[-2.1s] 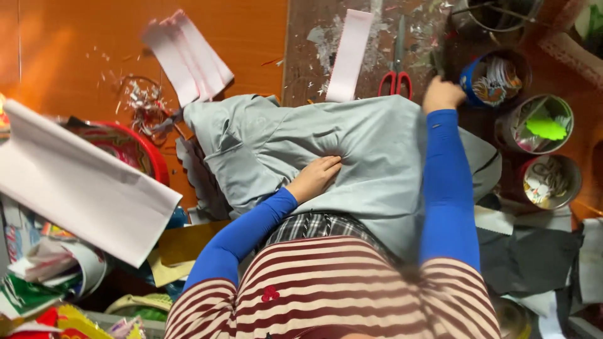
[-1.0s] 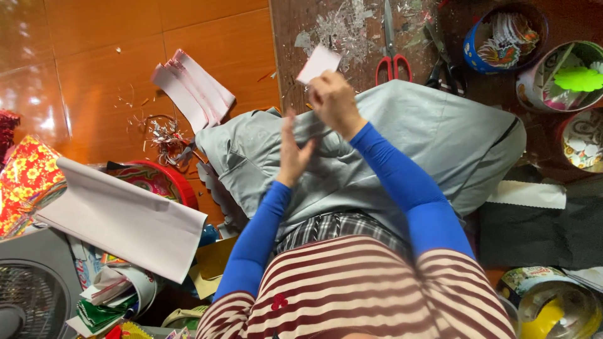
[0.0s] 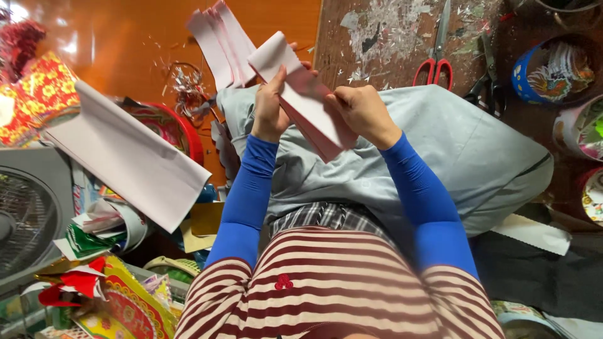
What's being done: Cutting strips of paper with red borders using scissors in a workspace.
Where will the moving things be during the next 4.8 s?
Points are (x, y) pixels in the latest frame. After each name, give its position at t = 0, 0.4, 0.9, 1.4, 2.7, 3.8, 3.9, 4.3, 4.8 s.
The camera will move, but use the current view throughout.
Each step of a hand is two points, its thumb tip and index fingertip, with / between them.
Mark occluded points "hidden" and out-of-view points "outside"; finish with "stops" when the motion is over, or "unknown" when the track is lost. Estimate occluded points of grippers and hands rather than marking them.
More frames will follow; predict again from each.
red-handled scissors: (437, 54) (437, 54) (439, 35) (457, 19) (335, 132) (324, 159) (321, 156) (335, 144) (383, 100)
folded stack of white-and-red paper strips: (301, 97) (305, 93) (288, 100) (267, 146) (241, 145) (262, 158) (255, 162) (252, 165) (308, 164)
left hand: (280, 64)/(292, 46) (293, 93)/(306, 88) (288, 94)/(311, 93) (263, 127)/(286, 82) (217, 110)/(245, 75) (279, 142)/(293, 137) (280, 144)/(294, 147) (284, 142)/(298, 149) (346, 152)/(361, 151)
right hand: (326, 101)/(332, 104) (416, 38)/(393, 26) (427, 62)/(447, 47) (440, 39)/(470, 11) (334, 161)/(328, 135) (346, 172)/(310, 170) (349, 169)/(313, 170) (337, 165)/(334, 161) (362, 138)/(361, 115)

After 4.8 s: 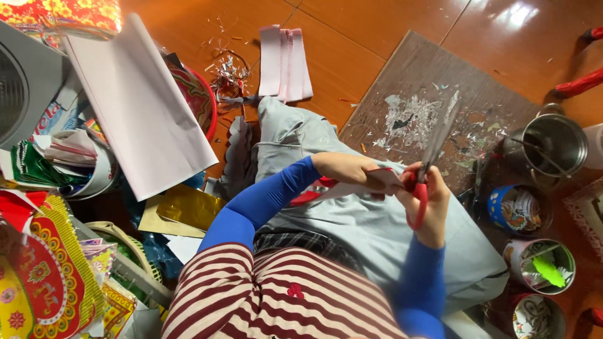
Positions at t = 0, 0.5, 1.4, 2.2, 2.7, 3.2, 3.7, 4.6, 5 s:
red-handled scissors: (424, 171) (378, 188) (406, 191) (421, 180) (499, 195) (488, 187) stops
folded stack of white-and-red paper strips: (363, 184) (375, 164) (358, 137) (383, 152) (386, 137) (390, 132) (402, 168) (416, 125) (410, 136)
left hand: (381, 193)/(390, 199) (370, 141)/(389, 169) (351, 120)/(370, 134) (378, 154)/(377, 165) (390, 131)/(397, 133) (385, 128)/(399, 141) (398, 170)/(413, 161) (408, 148)/(414, 153) (395, 154)/(397, 158)
right hand: (397, 190)/(408, 172) (383, 191)/(388, 175) (408, 221)/(389, 194) (430, 191)/(406, 193) (487, 202)/(509, 197) (383, 166)/(380, 166) (409, 172)/(406, 166) (405, 171)/(402, 175) (401, 171)/(398, 177)

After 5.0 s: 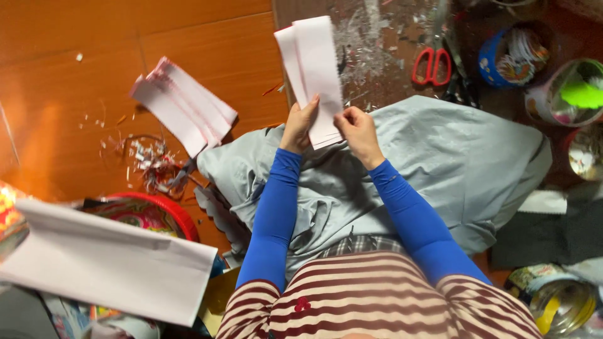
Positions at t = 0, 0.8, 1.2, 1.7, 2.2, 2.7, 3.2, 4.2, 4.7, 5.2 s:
red-handled scissors: (436, 44) (436, 44) (436, 44) (436, 44) (427, 56) (401, 76) (304, 152) (305, 155) (303, 150) (305, 149)
folded stack of white-and-red paper strips: (313, 83) (163, 155) (156, 157) stops
single white-and-red paper strip: hidden (337, 100) (329, 105) (300, 132) (256, 100) (256, 93) (265, 95) (253, 96) (263, 97) (270, 104)
left hand: (316, 96)/(321, 95) (175, 155)/(160, 148) (203, 132)/(199, 127) (299, 120)/(308, 105) (239, 92)/(251, 72) (238, 83)/(251, 59) (251, 84)/(266, 61) (237, 80)/(268, 74) (250, 84)/(273, 72) (249, 83)/(283, 79)
right hand: (336, 116)/(337, 122) (350, 107)/(349, 110) (341, 113)/(348, 86) (320, 136)/(323, 119) (411, 80)/(423, 67) (389, 99)/(390, 83) (316, 175)/(313, 157) (313, 173)/(316, 167) (311, 166)/(312, 161) (310, 165)/(313, 158)

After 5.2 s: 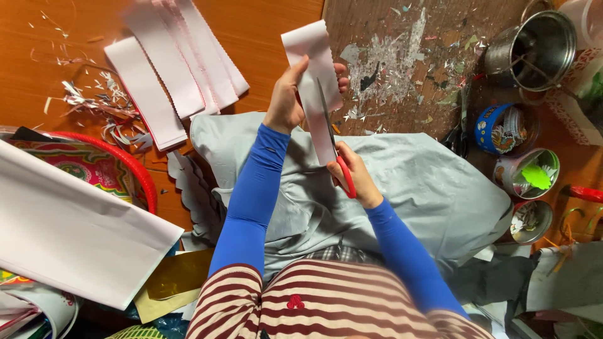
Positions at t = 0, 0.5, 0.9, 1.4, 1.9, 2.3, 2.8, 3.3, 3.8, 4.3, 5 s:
red-handled scissors: (334, 146) (333, 141) (332, 139) (332, 133) (336, 126) (366, 142) (412, 93) (429, 89) (467, 67) (330, 144) (323, 141)
single white-and-red paper strip: (316, 88) (319, 96) (321, 100) (324, 105) (326, 107) (328, 107) (362, 123) (373, 109) (378, 77) (289, 57) (290, 64)
left hand: (303, 56)/(339, 68) (302, 53)/(324, 36) (308, 59)/(326, 40) (319, 65)/(330, 40) (326, 71)/(342, 55) (341, 82)/(339, 51) (374, 126)/(385, 80) (369, 132)/(377, 130) (355, 107)/(362, 115) (283, 46)/(297, 40) (281, 45)/(298, 43)
right hand: (326, 162)/(326, 154) (324, 159)/(324, 148) (320, 156)/(325, 142) (317, 148)/(324, 138) (320, 139)/(324, 127) (349, 157)/(349, 144) (376, 107)/(399, 87) (390, 104)/(411, 74) (434, 53)/(465, 23) (320, 162)/(325, 149) (315, 157)/(319, 154)

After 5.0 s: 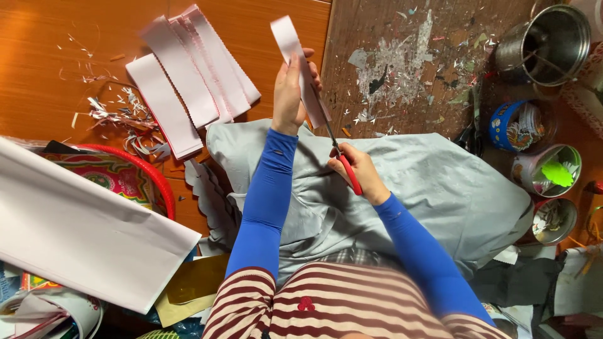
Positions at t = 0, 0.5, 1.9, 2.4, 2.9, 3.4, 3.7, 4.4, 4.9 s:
red-handled scissors: (335, 145) (337, 147) (340, 138) (346, 128) (347, 128) (351, 123) (357, 120) (382, 72) (346, 149)
single white-and-red paper strip: (301, 73) (307, 82) (325, 95) (336, 95) (339, 94) (345, 95) (352, 88) (364, 49) (297, 68)
left hand: (292, 56)/(308, 53) (298, 59)/(315, 59) (318, 69)/(319, 66) (337, 83)/(335, 87) (340, 84)/(341, 87) (346, 89)/(347, 90) (355, 101)/(352, 97) (343, 100)/(350, 100) (285, 58)/(298, 47)
right hand: (329, 161)/(333, 158) (331, 161)/(332, 157) (331, 150)/(334, 149) (333, 139)/(337, 133) (333, 136)/(341, 129) (340, 131)/(341, 127) (345, 126)/(347, 124) (373, 81)/(366, 79) (341, 166)/(340, 154)

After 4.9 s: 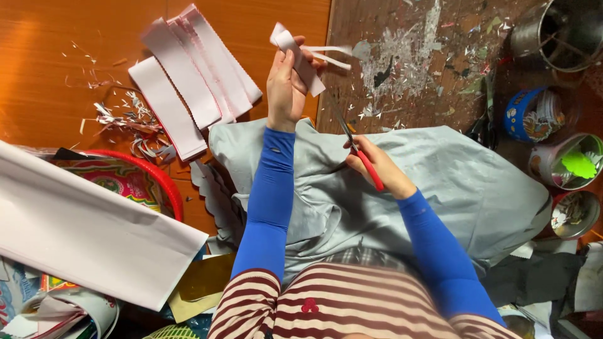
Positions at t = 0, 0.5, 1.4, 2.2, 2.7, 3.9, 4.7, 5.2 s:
red-handled scissors: (352, 143) (337, 133) (337, 141) (338, 139) (346, 136) (353, 126) (479, 99) (522, 115)
single white-and-red paper strip: (300, 61) (304, 59) (300, 71) (310, 78) (320, 73) (337, 80) (335, 67) (408, 116)
left hand: (288, 52)/(300, 39) (296, 57)/(309, 48) (282, 54)/(297, 49) (295, 61)/(309, 60) (311, 62)/(310, 62) (326, 74)/(328, 73) (314, 57)/(312, 55) (397, 111)/(397, 107)
right hand: (348, 160)/(347, 148) (328, 146)/(335, 137) (330, 155)/(336, 147) (329, 152)/(337, 146) (336, 148)/(341, 141) (336, 133)/(347, 123) (465, 109)/(472, 104) (410, 124)/(409, 116)

